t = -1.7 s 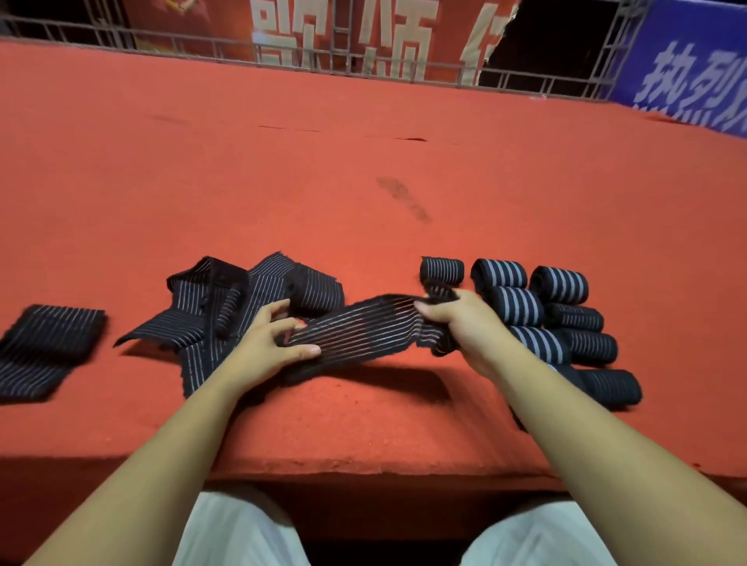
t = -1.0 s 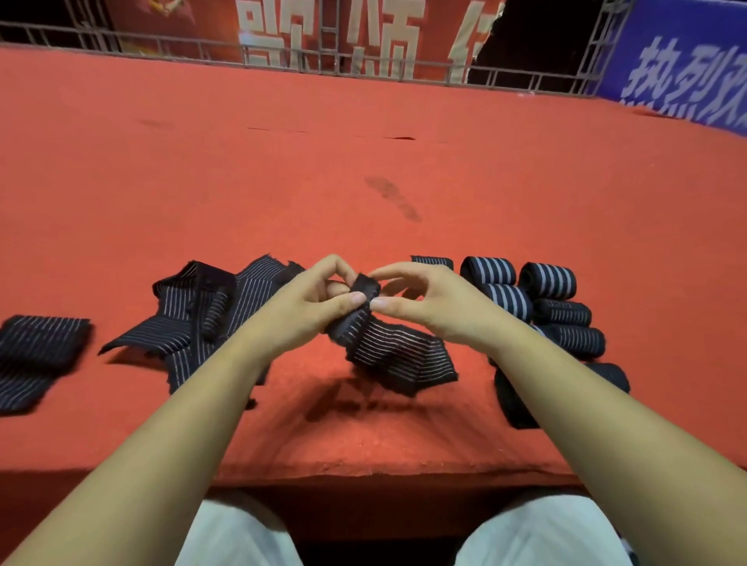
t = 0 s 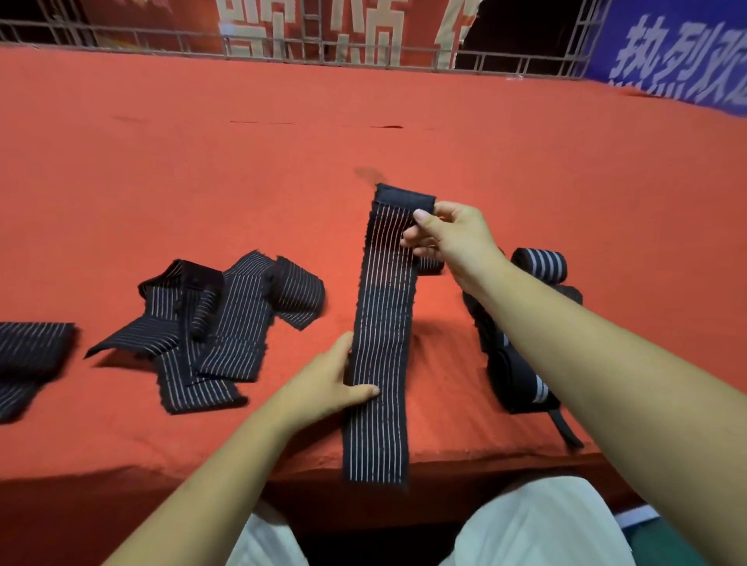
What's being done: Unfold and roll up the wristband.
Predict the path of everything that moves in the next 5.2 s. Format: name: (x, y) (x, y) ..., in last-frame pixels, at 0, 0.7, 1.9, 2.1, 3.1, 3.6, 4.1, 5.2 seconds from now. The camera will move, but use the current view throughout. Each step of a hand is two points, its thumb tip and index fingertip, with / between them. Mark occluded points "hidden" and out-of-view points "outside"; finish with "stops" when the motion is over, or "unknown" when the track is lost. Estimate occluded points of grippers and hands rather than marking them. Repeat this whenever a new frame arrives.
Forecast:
black pinstriped wristband: (383, 333) (380, 357) (378, 386) stops
black pinstriped wristband: (295, 292) (295, 292) (290, 266) (299, 278) (348, 354) (367, 384) (399, 402) (420, 359)
left hand: (376, 389)/(374, 341) (382, 389)/(370, 343) (274, 347)/(251, 330) (275, 339)/(257, 334) (287, 304)/(296, 296) (271, 287)/(276, 283) (342, 295)/(353, 269) (390, 389)/(397, 370)
right hand: (418, 214)/(416, 219) (384, 265)/(389, 260) (340, 267)/(346, 268) (354, 274)/(358, 268) (386, 341)/(376, 314) (393, 343)/(393, 290) (352, 314)/(357, 275) (440, 219)/(444, 217)

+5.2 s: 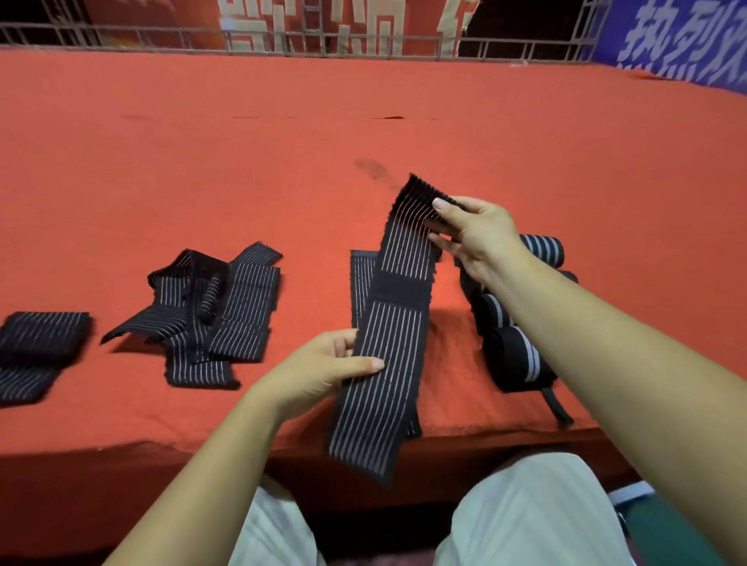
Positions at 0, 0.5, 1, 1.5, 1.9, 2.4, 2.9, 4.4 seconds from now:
black pinstriped wristband: (362, 286) (362, 286) (362, 286) hidden hidden hidden (360, 355) (379, 346)
black pinstriped wristband: (394, 321) (389, 312) (384, 321) (382, 335) (387, 343) (376, 328) (376, 356) (385, 348)
left hand: (385, 367)/(392, 349) (369, 390)/(361, 395) (385, 400)/(353, 378) (380, 397)/(376, 348) (381, 396)/(375, 349) (381, 394)/(376, 348) (344, 342)/(363, 329) (373, 325)/(378, 317)
right hand: (432, 205)/(437, 203) (413, 210)/(414, 203) (391, 229)/(382, 222) (381, 244)/(383, 239) (373, 254)/(380, 251) (373, 240)/(380, 235) (400, 343)/(399, 338) (396, 329)/(397, 311)

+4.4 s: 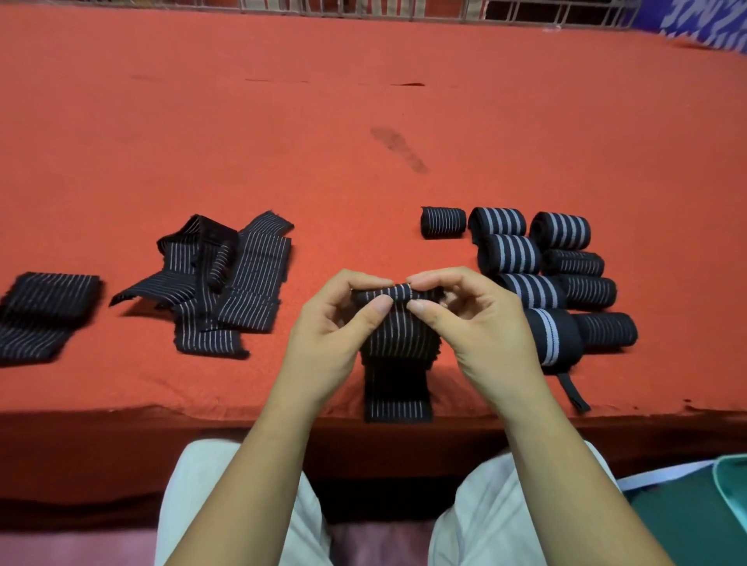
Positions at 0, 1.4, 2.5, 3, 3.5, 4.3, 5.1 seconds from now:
black pinstriped wristband: (399, 321) (402, 303) (401, 308) (412, 307) (414, 304) (422, 276) (441, 245)
black pinstriped wristband: (399, 324) (403, 309) (401, 313) (412, 315) (414, 312) (422, 276) (441, 245)
left hand: (387, 299)/(393, 291) (392, 287)/(397, 269) (385, 273)/(396, 291) (399, 293)/(401, 269) (403, 297)/(404, 294) (413, 283)/(410, 254) (431, 255)/(420, 234)
right hand: (412, 305)/(413, 286) (420, 302)/(417, 269) (414, 314)/(417, 277) (421, 308)/(420, 281) (423, 309)/(421, 281) (430, 280)/(434, 248) (453, 248)/(463, 227)

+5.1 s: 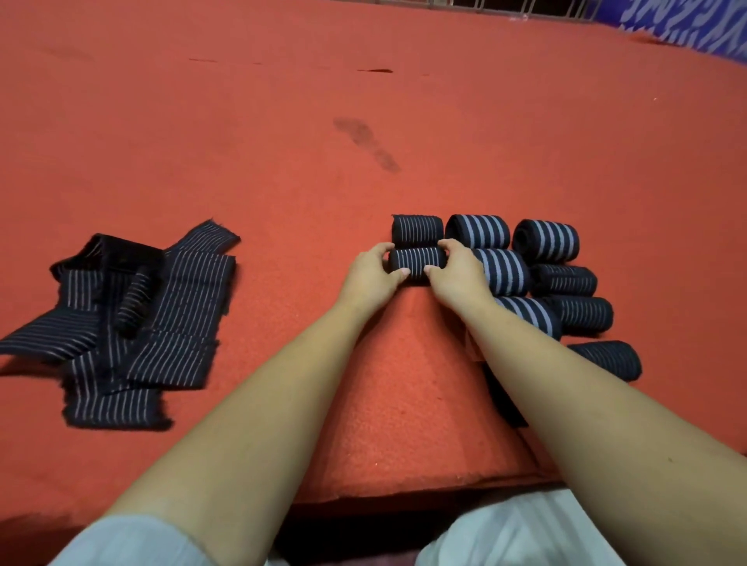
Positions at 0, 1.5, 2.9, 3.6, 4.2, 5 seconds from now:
black pinstriped wristband: (183, 321) (217, 399) (267, 451) (315, 356) (311, 338) (287, 456)
left hand: (405, 273)/(391, 247) (159, 369)/(165, 364) (276, 330)/(299, 333) (292, 413)/(293, 380) (305, 410)/(322, 393) (238, 382)/(250, 376)
right hand: (430, 266)/(441, 240) (285, 392)/(280, 353) (368, 321)/(364, 328) (414, 181)/(425, 178) (350, 202)/(352, 191) (287, 286)/(278, 287)

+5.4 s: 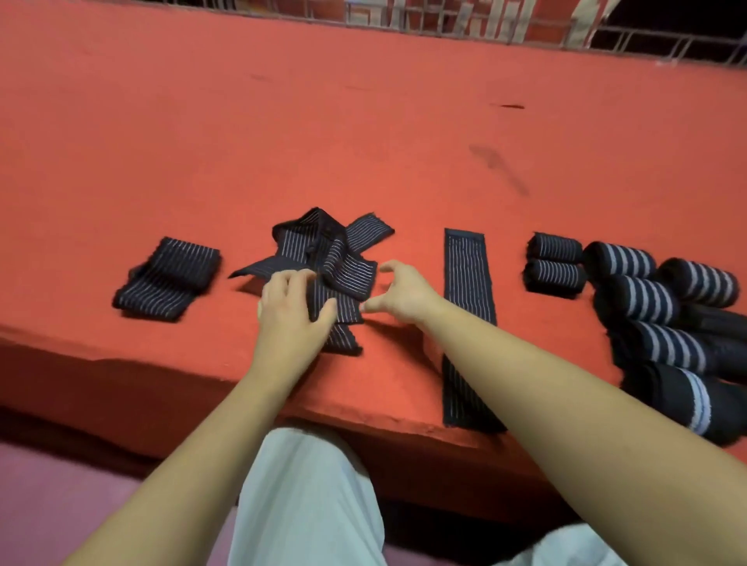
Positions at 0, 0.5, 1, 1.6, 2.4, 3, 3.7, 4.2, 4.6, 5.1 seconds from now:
black pinstriped wristband: (348, 271) (345, 270) (415, 263) (474, 318) (476, 334) (508, 344) (488, 311) (433, 318) (421, 310) (411, 316)
left hand: (330, 304)/(314, 284) (336, 317)/(306, 282) (331, 317)/(310, 285) (320, 295)/(310, 275) (389, 225)/(395, 237) (468, 248)/(449, 253) (466, 322)/(470, 281) (412, 342)/(397, 292) (412, 344)/(404, 304) (404, 342)/(399, 316)
right hand: (357, 311)/(378, 272) (355, 282)/(361, 270) (459, 238)/(451, 232) (489, 298)/(494, 307) (503, 338)/(510, 327) (476, 267)/(460, 243) (542, 204)/(556, 205) (515, 216)/(516, 209) (466, 216)/(467, 210) (445, 232)/(452, 226)

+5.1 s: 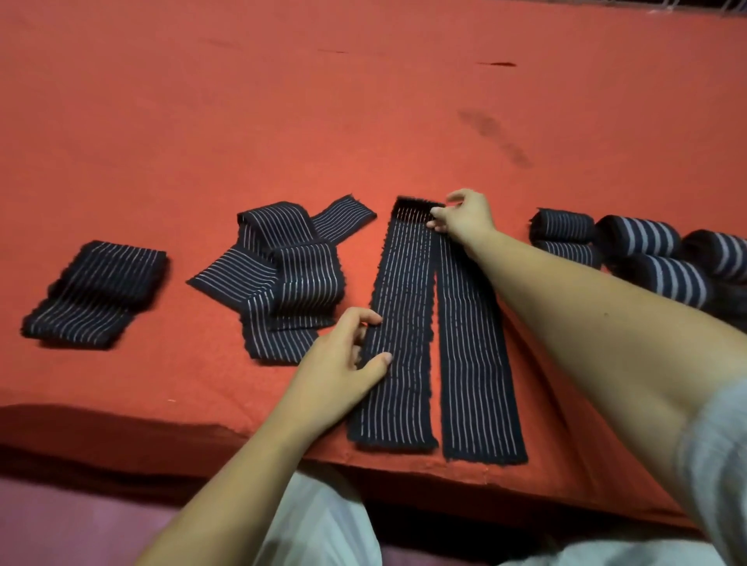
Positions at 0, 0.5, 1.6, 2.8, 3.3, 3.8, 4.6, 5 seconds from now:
black pinstriped wristband: (399, 324) (401, 339) (398, 362) stops
black pinstriped wristband: (295, 257) (295, 257) (265, 286) (431, 269) (454, 223) (522, 292) (513, 319) (498, 316)
left hand: (393, 356)/(385, 324) (400, 369)/(384, 328) (282, 332)/(262, 317) (332, 287)/(303, 277) (352, 215)/(324, 234) (429, 384)/(425, 379) (471, 433)/(449, 330) (466, 441)/(480, 335)
right hand: (435, 214)/(443, 206) (396, 318)/(395, 285) (327, 273)/(329, 288) (538, 180)/(520, 185) (559, 212)/(565, 206) (577, 166)/(581, 167) (545, 176)/(530, 168) (515, 184)/(500, 181)

